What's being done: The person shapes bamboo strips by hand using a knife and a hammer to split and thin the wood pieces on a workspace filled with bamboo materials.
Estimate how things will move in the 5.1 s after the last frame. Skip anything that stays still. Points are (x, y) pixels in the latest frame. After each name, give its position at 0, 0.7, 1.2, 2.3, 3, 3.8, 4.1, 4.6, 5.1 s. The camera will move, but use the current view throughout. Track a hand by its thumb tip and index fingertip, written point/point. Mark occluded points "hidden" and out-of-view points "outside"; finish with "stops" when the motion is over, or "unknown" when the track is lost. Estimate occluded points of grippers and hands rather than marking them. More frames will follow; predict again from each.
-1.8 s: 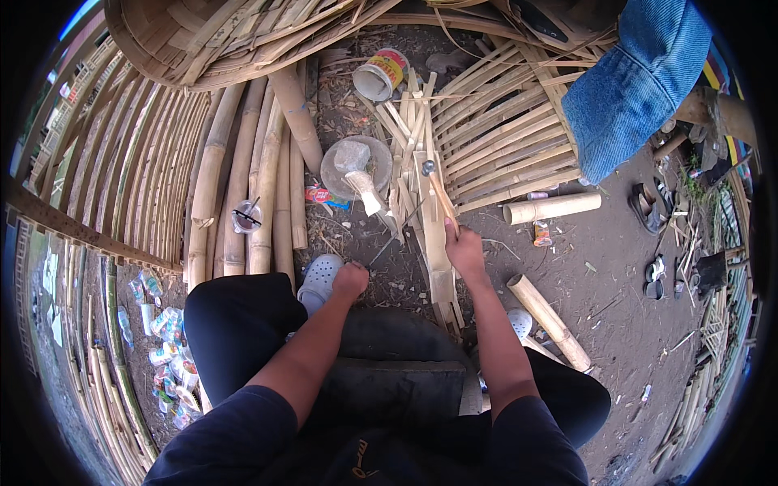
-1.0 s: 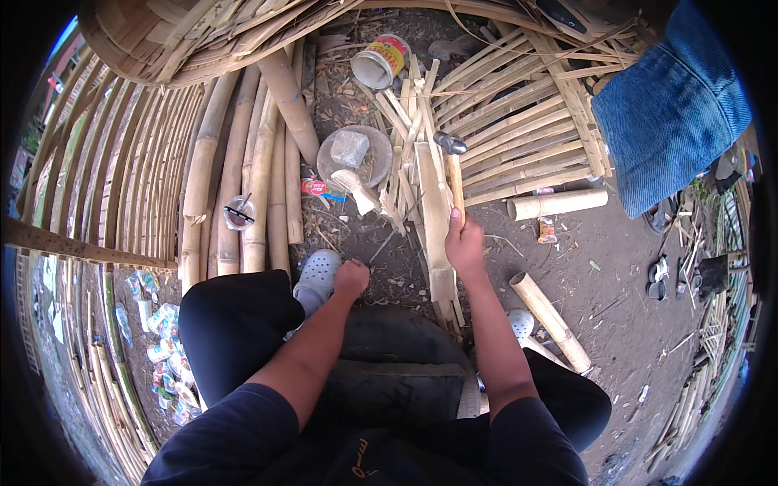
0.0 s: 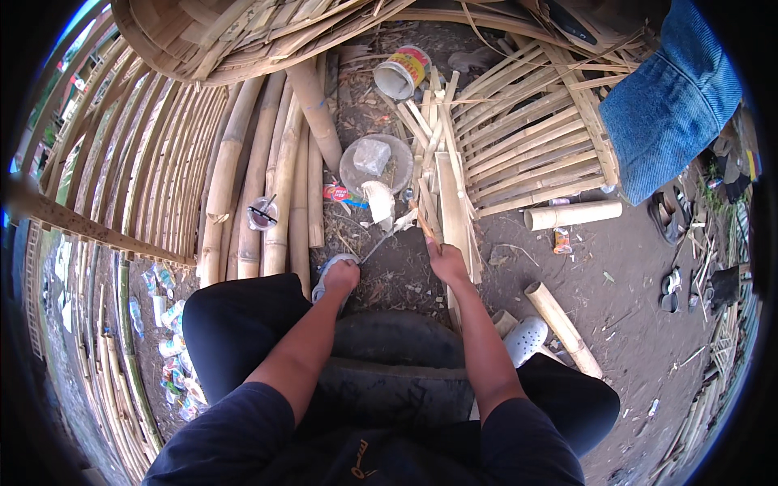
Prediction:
ball-peen hammer with wooden handle: (424, 224) (425, 221) (424, 223) hidden (422, 167) (421, 230) (420, 188) (444, 235) (420, 287)
black-handled knife: (370, 254) (369, 250) (374, 251) (382, 260) (373, 250) (377, 263) (386, 257) (400, 242) (376, 250)
wide split bamboo piece: (381, 204) (361, 177) (381, 174) (413, 208) (333, 186) (339, 222) (343, 281) stops
thin bamboo strip: hidden (377, 182) (398, 176) (417, 221) (348, 181) (395, 292) (419, 289) stops
left hand: (349, 260)/(346, 269) (351, 255)/(349, 261) (357, 254)/(353, 263) (363, 259)/(358, 266) (364, 273)/(362, 278) (368, 280)/(370, 287) (361, 280)/(362, 288) (390, 270)/(393, 277) (389, 235)/(382, 250)
right hand: (429, 239)/(438, 258) (434, 239)/(443, 258) (431, 238)/(441, 257) (431, 238)/(438, 256) (426, 198)/(433, 214) (429, 238)/(444, 252) (427, 206)/(442, 225) (446, 243)/(452, 262) (423, 299)/(426, 308)

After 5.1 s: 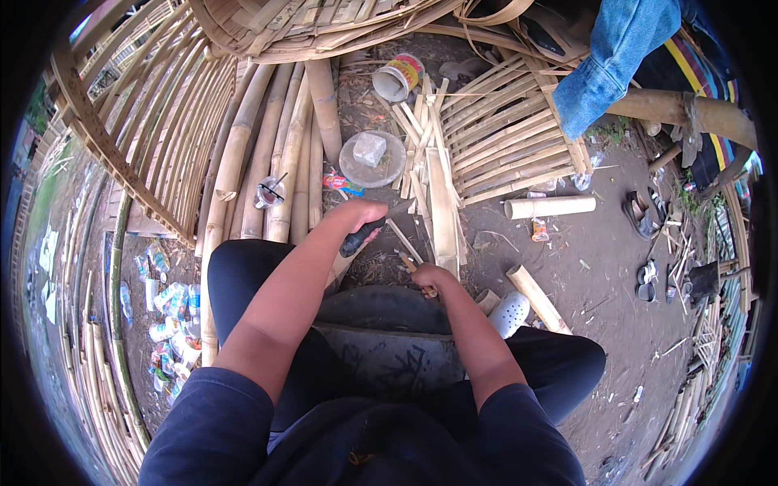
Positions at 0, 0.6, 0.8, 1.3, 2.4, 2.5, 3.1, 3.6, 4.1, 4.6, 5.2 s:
ball-peen hammer with wooden handle: (411, 266) (425, 289) stops
black-handled knife: (376, 225) (356, 226) (353, 227) hidden (377, 218) (378, 217) (372, 208) (371, 197) (368, 188) (382, 221) (371, 189)
wide split bamboo piece: (342, 265) (337, 264) (340, 255) (343, 247) (379, 240) (382, 240) (382, 240) (392, 231) (399, 233) (410, 261) (445, 222)
thin bamboo strip: (405, 242) (405, 242) (405, 242) (405, 242) (522, 214) (525, 212) (526, 199) (472, 213) (463, 136) (420, 124) (420, 124)
left hand: (387, 213)/(381, 225) (364, 257)/(337, 235) (355, 274)/(336, 253) (334, 277)/(328, 258) (375, 241)/(362, 238) (378, 242)/(368, 243) (388, 224)/(390, 238) (390, 208)/(398, 225) (391, 201)/(400, 218) (406, 223)/(414, 234) (394, 216)/(388, 215)
right hand: (414, 277)/(417, 285) (447, 305)/(451, 303) (446, 296)/(453, 293) (446, 299)/(451, 298) (573, 235)/(581, 234) (577, 236)/(585, 236) (548, 232)/(544, 238) (486, 241)/(488, 246) (510, 152)/(509, 161) (421, 258)/(402, 237) (465, 196)/(472, 205)

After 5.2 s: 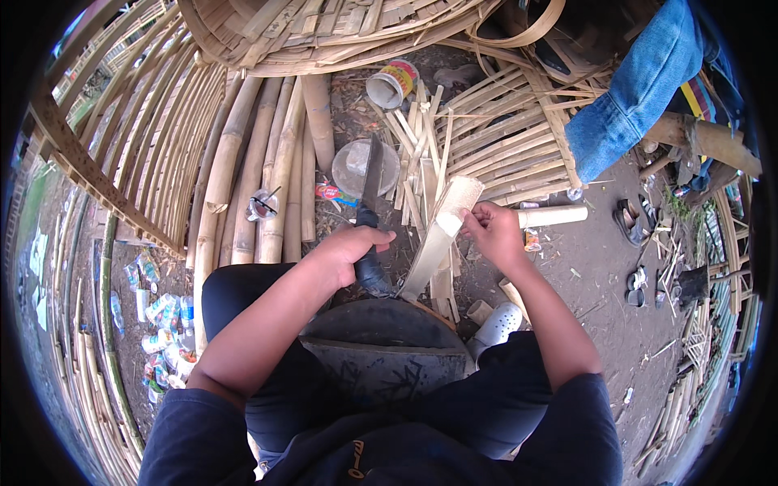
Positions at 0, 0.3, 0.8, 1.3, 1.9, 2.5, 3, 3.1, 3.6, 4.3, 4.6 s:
ball-peen hammer with wooden handle: (433, 313) (433, 313) (433, 313) (433, 313) (433, 313) (433, 313) (433, 313) (433, 313) (433, 313) (405, 286) (400, 281)
black-handled knife: (368, 209) (343, 196) (367, 191) (387, 209) (396, 217) (395, 215) (391, 202) (384, 200) (390, 194) (387, 191) (380, 188)
wide split bamboo piece: (440, 237) (439, 214) (414, 204) (416, 195) (408, 200) (409, 198) (402, 181) (391, 178) (396, 172) (392, 169) (387, 165)
left hand: (392, 237)/(385, 235) (371, 214)/(371, 216) (386, 216)/(370, 225) (396, 234)/(376, 257) (401, 244)/(378, 273) (399, 244)/(374, 268) (391, 227)/(372, 251) (390, 225)/(371, 249) (389, 221)/(370, 245) (387, 218)/(364, 243) (382, 213)/(360, 238)
right hand: (463, 215)/(469, 224) (464, 205)/(471, 209) (437, 198)/(441, 206) (429, 195)/(435, 201) (431, 194)/(436, 198) (426, 194)/(431, 197) (432, 275)/(433, 270) (426, 290)/(428, 286) (417, 305)/(421, 297) (407, 307)/(412, 300) (408, 305)/(412, 296)

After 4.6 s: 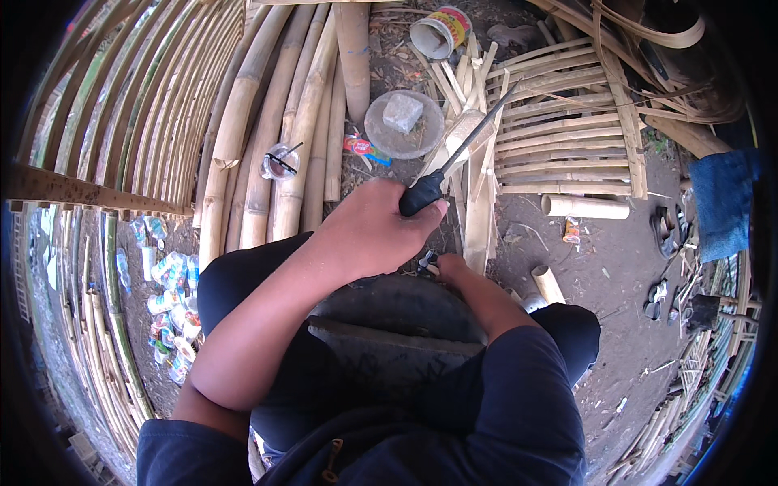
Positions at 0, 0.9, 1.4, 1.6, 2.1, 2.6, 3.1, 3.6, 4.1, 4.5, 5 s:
ball-peen hammer with wooden handle: (438, 271) (600, 282) (640, 262) (650, 229) (643, 176) (645, 156) (644, 147) (659, 152) (672, 199) (632, 198) (640, 218)
black-handled knife: (441, 174) (445, 139) (453, 150) (449, 157) (448, 157) (444, 172) (435, 168) (441, 182) (454, 194) stops
wide split bamboo piece: (455, 143) (452, 186) (475, 167) (485, 163) (479, 162) (472, 166) (464, 165) (462, 176) (477, 169) stops
left hand: (440, 209)/(407, 237) (457, 165)/(432, 184) (455, 178)/(440, 193) (455, 181)/(434, 199) (452, 181)/(430, 208) (451, 197)/(427, 226) (441, 196)/(417, 223) (440, 212)/(408, 245) (453, 226)/(423, 251) (451, 224)/(418, 257) (450, 224)/(416, 254)
right hand: (434, 280)/(440, 269) (565, 228)/(567, 240) (566, 215)/(562, 223) (565, 201)/(568, 204) (550, 165)/(557, 181) (561, 152)/(569, 168) (556, 153)/(564, 169) (570, 148)/(571, 165) (571, 173)/(577, 184) (547, 177)/(554, 189) (540, 179)/(540, 206)

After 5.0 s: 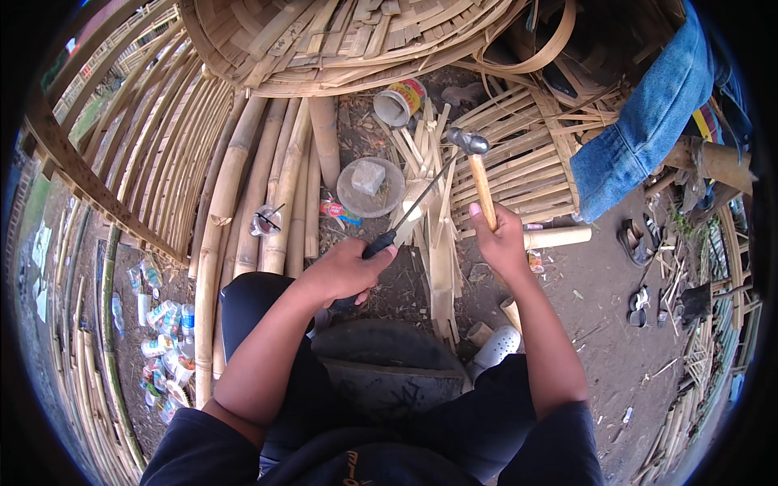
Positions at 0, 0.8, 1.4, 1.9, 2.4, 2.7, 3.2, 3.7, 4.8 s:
ball-peen hammer with wooden handle: (483, 194) (480, 196) (495, 181) (464, 176) (466, 185) (505, 208) (531, 231) (522, 223) (508, 169)
black-handled knife: (395, 230) (393, 226) (371, 211) (385, 220) (397, 239) (393, 231) (404, 237) (398, 233) (360, 213)
wide split bamboo piece: (412, 211) (410, 215) (393, 208) (402, 211) (414, 220) (409, 212) (413, 217) (407, 214) (383, 212)
left hand: (397, 251)/(373, 277) (392, 247)/(371, 272) (377, 231)/(364, 256) (387, 243)/(366, 266) (394, 260)/(371, 281) (393, 257)/(375, 278) (401, 259)/(376, 283) (398, 254)/(374, 280) (362, 243)/(340, 236)
right hand: (471, 210)/(477, 233) (474, 217)/(466, 220) (479, 211)/(479, 212) (473, 215)/(477, 220) (476, 220)/(487, 240) (485, 240)/(493, 258) (494, 249)/(496, 266) (499, 248)/(498, 267) (507, 215)/(517, 235)

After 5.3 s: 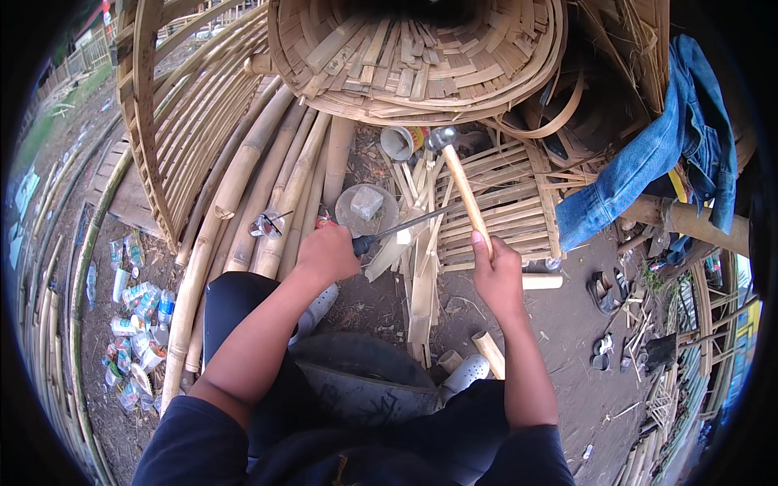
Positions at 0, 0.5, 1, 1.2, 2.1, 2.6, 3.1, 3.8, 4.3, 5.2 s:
ball-peen hammer with wooden handle: (467, 198) (451, 261) (679, 219) (455, 251) (434, 247) (418, 267) (514, 261) (567, 208) (483, 203) (592, 234)
black-handled knife: (378, 236) (381, 238) (382, 237) (385, 238) (382, 247) (375, 245) (377, 238) (357, 237) stops
wide split bamboo piece: (391, 250) (388, 253) (387, 252) (392, 253) (393, 255) (389, 254) (390, 247) (386, 238) (386, 237) (379, 234)
left hand: (353, 259)/(338, 249) (349, 257)/(346, 251) (350, 257)/(348, 252) (355, 259)/(351, 253) (351, 266)/(345, 258) (350, 266)/(344, 259) (347, 268)/(340, 259) (327, 260)/(320, 252) stops
right hand: (477, 236)/(484, 256) (454, 284)/(456, 302) (620, 252)/(585, 259) (461, 287)/(458, 299) (433, 275)/(435, 295) (419, 290)/(422, 305) (462, 269)/(454, 282) (507, 227)/(495, 237) (478, 239)/(479, 259) (538, 246)/(516, 246)

